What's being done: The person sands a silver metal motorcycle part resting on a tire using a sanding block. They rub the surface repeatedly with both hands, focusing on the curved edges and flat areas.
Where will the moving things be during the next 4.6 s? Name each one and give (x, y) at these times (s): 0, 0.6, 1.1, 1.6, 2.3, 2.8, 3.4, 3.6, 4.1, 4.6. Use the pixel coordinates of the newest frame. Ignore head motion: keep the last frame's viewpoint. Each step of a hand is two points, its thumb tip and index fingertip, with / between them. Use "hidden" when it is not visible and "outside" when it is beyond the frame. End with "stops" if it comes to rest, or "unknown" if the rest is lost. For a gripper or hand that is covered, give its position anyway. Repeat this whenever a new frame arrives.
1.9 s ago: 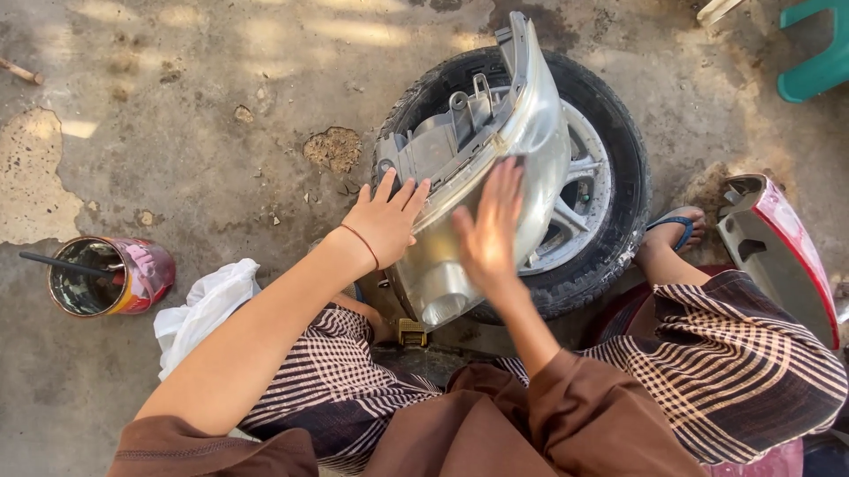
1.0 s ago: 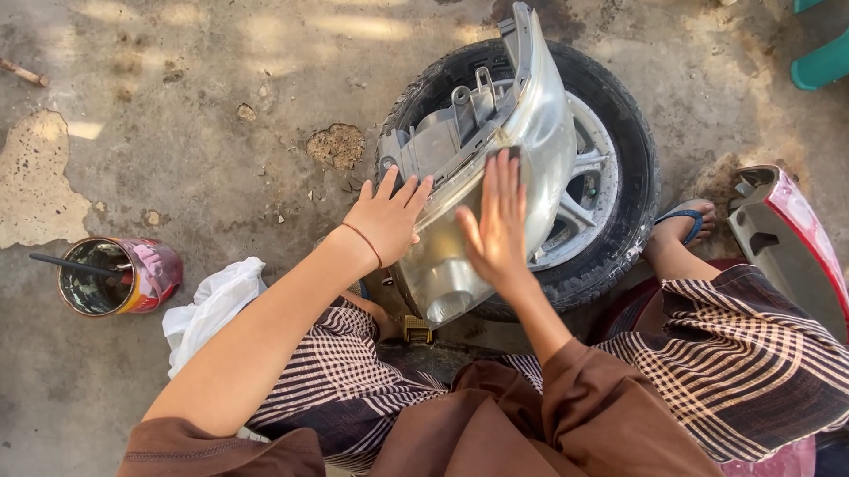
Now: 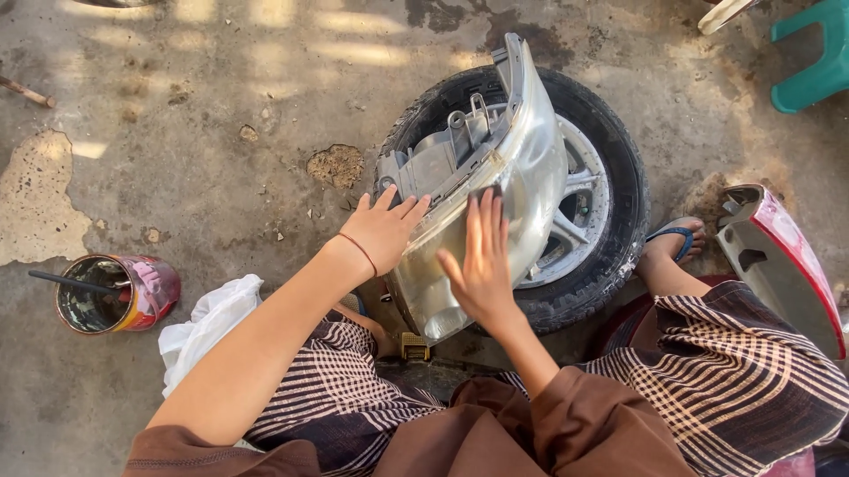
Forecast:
small dark sanding pad: (486, 199) (491, 198) (473, 199) (494, 168) (472, 202) (485, 199) (473, 213) (518, 162) (486, 193) (478, 207)
right hand: (434, 250)/(469, 198) (439, 251)/(477, 201) (424, 258)/(458, 204) (444, 223)/(481, 173) (428, 257)/(460, 205) (434, 253)/(469, 204) (421, 278)/(458, 218) (465, 211)/(508, 158) (432, 253)/(470, 193) (427, 265)/(463, 208)

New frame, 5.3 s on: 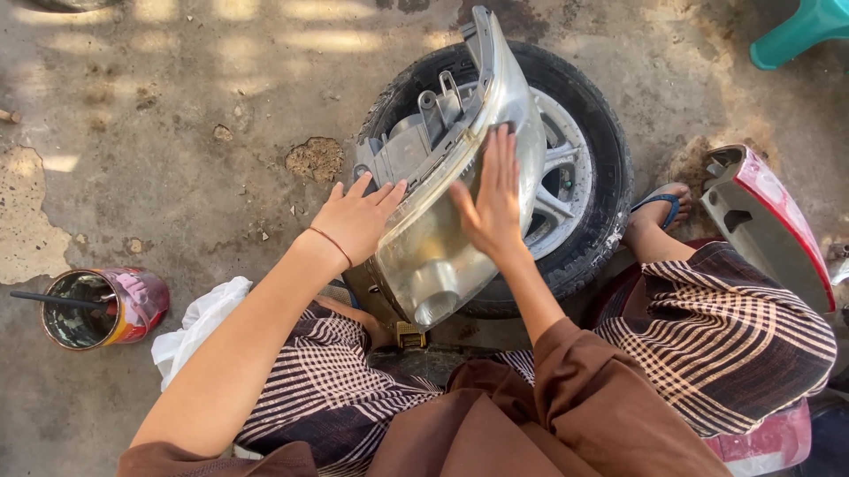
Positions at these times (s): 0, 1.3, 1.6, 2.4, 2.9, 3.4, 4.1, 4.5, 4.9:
small dark sanding pad: (500, 134) (471, 130) (450, 183) (450, 196) (498, 98) (497, 92) (495, 92) stops
left hand: (374, 227)/(400, 186) (390, 229)/(399, 185) (394, 222)/(399, 183) (384, 210)/(397, 183) (499, 256)/(531, 170) (477, 219)/(539, 143) (489, 270)/(547, 168) (489, 273)/(547, 173) (471, 231)/(524, 150)
right hand: (448, 183)/(491, 128) (429, 180)/(458, 131) (402, 233)/(434, 182) (401, 252)/(434, 197) (446, 120)/(495, 90) (456, 112)/(506, 85) (458, 112)/(506, 87) (450, 117)/(495, 93) (484, 177)/(501, 104)

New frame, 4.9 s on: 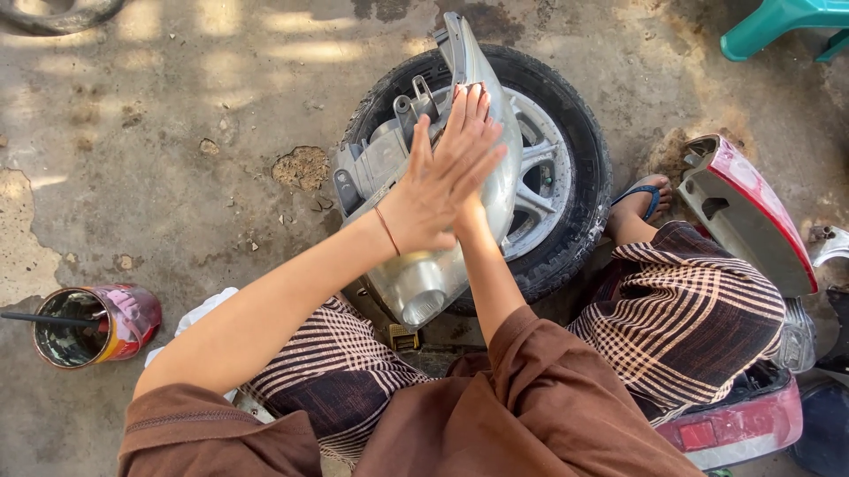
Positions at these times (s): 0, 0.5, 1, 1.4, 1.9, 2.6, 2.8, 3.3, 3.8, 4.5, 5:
small dark sanding pad: (468, 94) (469, 93) (470, 94) (467, 106) (467, 144) (462, 139) (458, 159) (455, 154) (459, 156) (463, 129) (459, 137)
left hand: (456, 229)/(502, 147) (448, 225)/(499, 139) (468, 248)/(498, 140) (417, 176)/(438, 109) (391, 241)/(387, 175) stops
right hand: (467, 176)/(480, 105) (415, 121)/(464, 88) (418, 124)/(464, 87) (423, 141)/(459, 101) (421, 189)/(457, 144) (413, 189)/(455, 138) (407, 209)/(449, 158) (406, 206)/(445, 155) (411, 207)/(446, 156) (423, 172)/(456, 123) (424, 176)/(454, 130)

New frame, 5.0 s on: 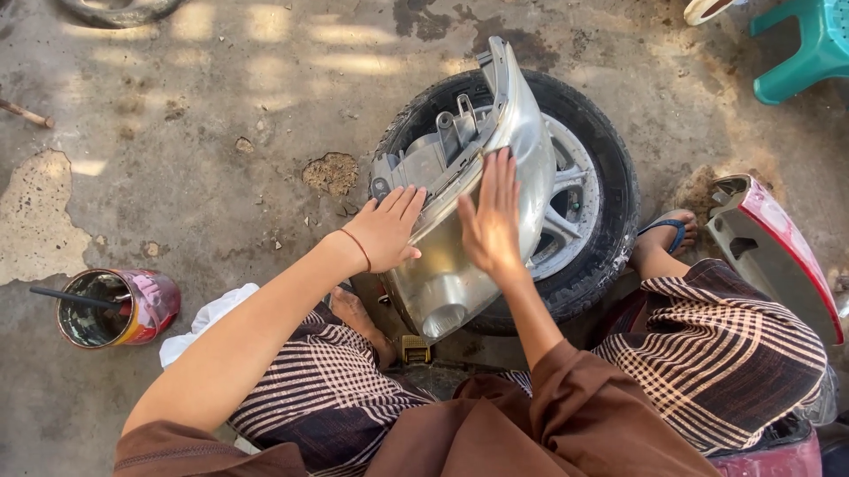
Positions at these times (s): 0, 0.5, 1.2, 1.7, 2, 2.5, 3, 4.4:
small dark sanding pad: (499, 159) (485, 168) (507, 143) (512, 153) (501, 172) (507, 161) (515, 151) (481, 179)
right hand: (462, 193)/(492, 152) (445, 209)/(476, 161) (465, 180)/(498, 139) (468, 190)/(505, 149) (449, 214)/(490, 167) (459, 200)/(500, 158) (468, 184)/(510, 144) (439, 227)/(470, 175)

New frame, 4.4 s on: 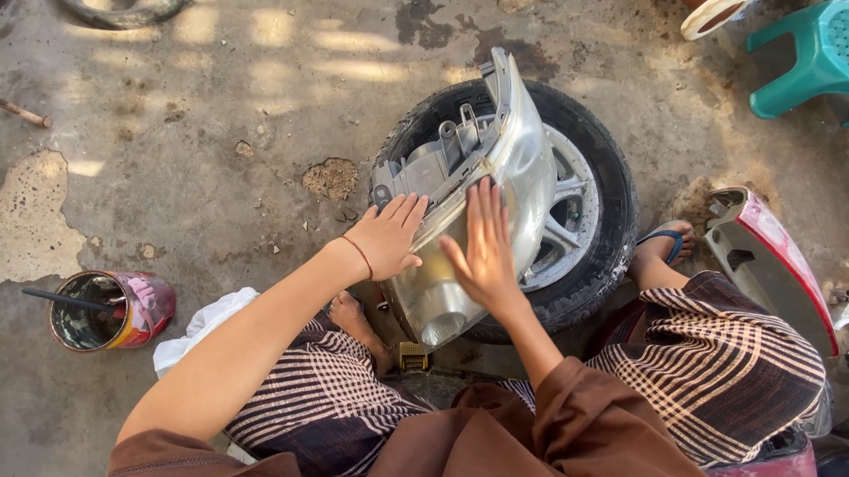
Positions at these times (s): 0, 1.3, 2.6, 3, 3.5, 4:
small dark sanding pad: (483, 188) (493, 184) (514, 165) (506, 178) (501, 186) (508, 178)
right hand: (440, 236)/(471, 184) (448, 229)/(481, 180) (464, 206)/(507, 162) (456, 223)/(499, 176) (451, 234)/(492, 185) (459, 223)/(500, 174)

